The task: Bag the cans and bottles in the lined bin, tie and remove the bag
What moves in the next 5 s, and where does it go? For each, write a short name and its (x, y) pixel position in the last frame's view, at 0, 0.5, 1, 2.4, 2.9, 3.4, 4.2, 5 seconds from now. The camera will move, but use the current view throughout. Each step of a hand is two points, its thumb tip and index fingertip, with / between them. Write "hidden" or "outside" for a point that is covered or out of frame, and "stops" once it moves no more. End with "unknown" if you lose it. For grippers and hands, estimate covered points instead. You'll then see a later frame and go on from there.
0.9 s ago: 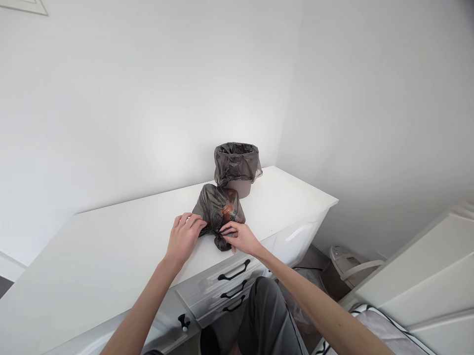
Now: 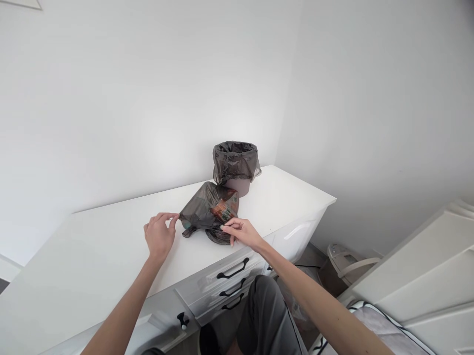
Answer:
loose dark translucent plastic bag: (211, 210) (208, 210) (208, 208) (208, 212) (209, 212) (205, 213) stops
left hand: (177, 216)/(178, 217) (189, 219)/(188, 232) (188, 208)/(184, 218) (199, 228)/(192, 205) (194, 216)/(190, 210) (174, 220)/(172, 211) (195, 234)/(200, 227) (199, 238)/(206, 231)
right hand: (222, 229)/(224, 231) (226, 224)/(227, 228) (229, 220)/(230, 224) (235, 215)/(234, 220) stops

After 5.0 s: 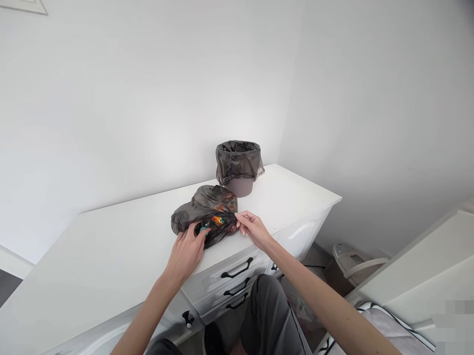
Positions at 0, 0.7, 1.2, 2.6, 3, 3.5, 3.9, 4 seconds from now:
loose dark translucent plastic bag: (207, 214) (206, 214) (203, 222) (193, 244) (193, 246) stops
clear bottle with teal cap: (205, 226) (199, 232) (191, 230) (55, 242) (53, 246) stops
orange soda can: (218, 221) (218, 221) (218, 221) (218, 221) (218, 221) (218, 221) (208, 243) (210, 243)
left hand: (204, 237)/(210, 230) (202, 238)/(205, 234) (196, 234)/(195, 223) (69, 226)/(32, 231) unknown
right hand: (239, 215)/(238, 221) (238, 216)/(237, 221) (237, 217)/(237, 221) (237, 220)/(237, 225) (236, 220)/(236, 225) (221, 256)/(215, 244) (201, 250)/(193, 243) (204, 254)/(198, 238)

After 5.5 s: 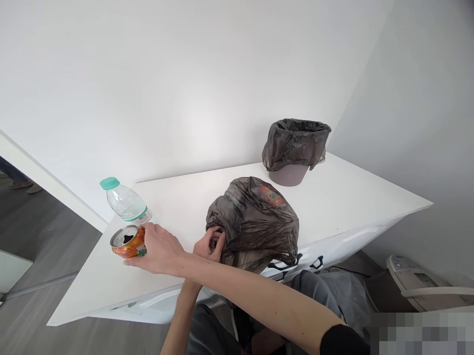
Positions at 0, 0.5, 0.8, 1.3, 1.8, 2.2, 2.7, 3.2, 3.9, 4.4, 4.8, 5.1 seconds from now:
loose dark translucent plastic bag: (253, 225) (252, 225) (252, 225) (245, 227) (235, 223) (245, 217) (244, 226) (245, 225) (243, 224) (250, 223) (252, 223) (259, 226)
orange soda can: (130, 244) (119, 250) stops
clear bottle with teal cap: hidden hidden hidden (210, 213) (211, 218) (219, 235) (142, 224) (145, 218) (144, 213) stops
orange soda can: (271, 195) (271, 195) (271, 195) (271, 195) (271, 195) (271, 195) (271, 195) (271, 195) (271, 195) (271, 205) (273, 206) (291, 283)
right hand: (121, 269)/(139, 233) (212, 272)/(206, 272) (237, 255)/(230, 242) (228, 224)/(215, 210) (215, 219)/(207, 220) (211, 248)/(197, 233) (112, 234)/(126, 214) (111, 208)/(136, 190) (239, 238)/(233, 218) (268, 209)/(271, 210) (271, 214)/(273, 211) (306, 307)/(296, 274)

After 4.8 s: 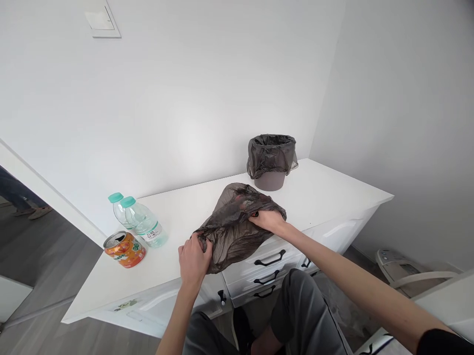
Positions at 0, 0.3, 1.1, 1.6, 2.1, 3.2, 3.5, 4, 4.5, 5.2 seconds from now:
loose dark translucent plastic bag: (236, 225) (241, 227) (245, 232) (248, 236) (251, 234) (241, 239) (240, 242) (236, 247) (230, 206) (239, 221)
orange soda can: (252, 209) (255, 263) (152, 260) (141, 254) (146, 248) stops
right hand: (251, 216)/(254, 213) (264, 279)/(263, 259) (147, 276)/(163, 246) (128, 269)/(153, 256) (168, 259)/(179, 242) (255, 209)/(253, 211) (256, 200)/(256, 191) (252, 217)/(255, 210) (268, 199)/(278, 199) (274, 209)/(278, 206)

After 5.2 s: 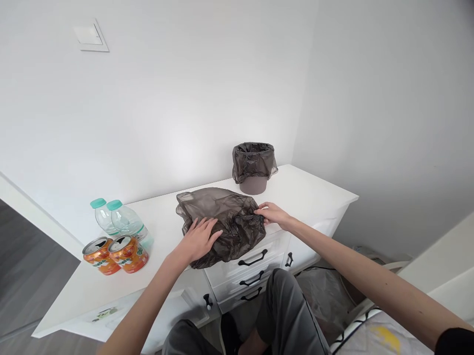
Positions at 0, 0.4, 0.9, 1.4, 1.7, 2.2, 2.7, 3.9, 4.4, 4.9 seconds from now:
loose dark translucent plastic bag: (222, 225) (224, 231) (219, 228) (220, 224) (232, 237) (208, 231) (198, 242) (203, 237) (200, 238) (202, 229)
left hand: (220, 233)/(220, 221) (206, 276)/(209, 244) (190, 238)/(189, 241) (235, 229)/(235, 213) (225, 235)/(225, 222) unknown
right hand: (255, 213)/(258, 210) (267, 228)/(263, 211) (266, 235)/(258, 232) (259, 225)/(261, 219) (258, 250)/(262, 258) (220, 220)/(217, 225) (212, 222)/(208, 226) (214, 231)/(210, 223) (211, 234)/(210, 220) (200, 248)/(199, 236)

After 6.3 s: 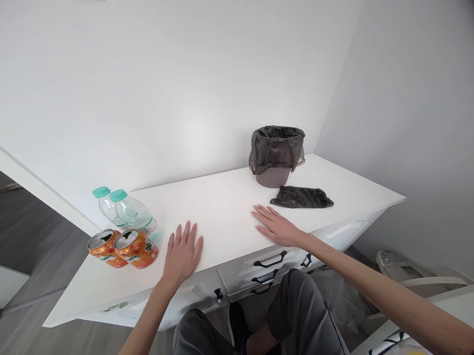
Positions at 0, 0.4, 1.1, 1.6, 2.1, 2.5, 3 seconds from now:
small bin with dark liner: (276, 156) (276, 156) (276, 156) (271, 159) (234, 183) (229, 187) (229, 187)
right hand: (259, 229)/(252, 213) (255, 225)/(248, 211) (266, 160)/(262, 137) (270, 155)/(272, 143) (248, 175)/(248, 170) (266, 188)/(262, 165) (279, 207)/(274, 210)

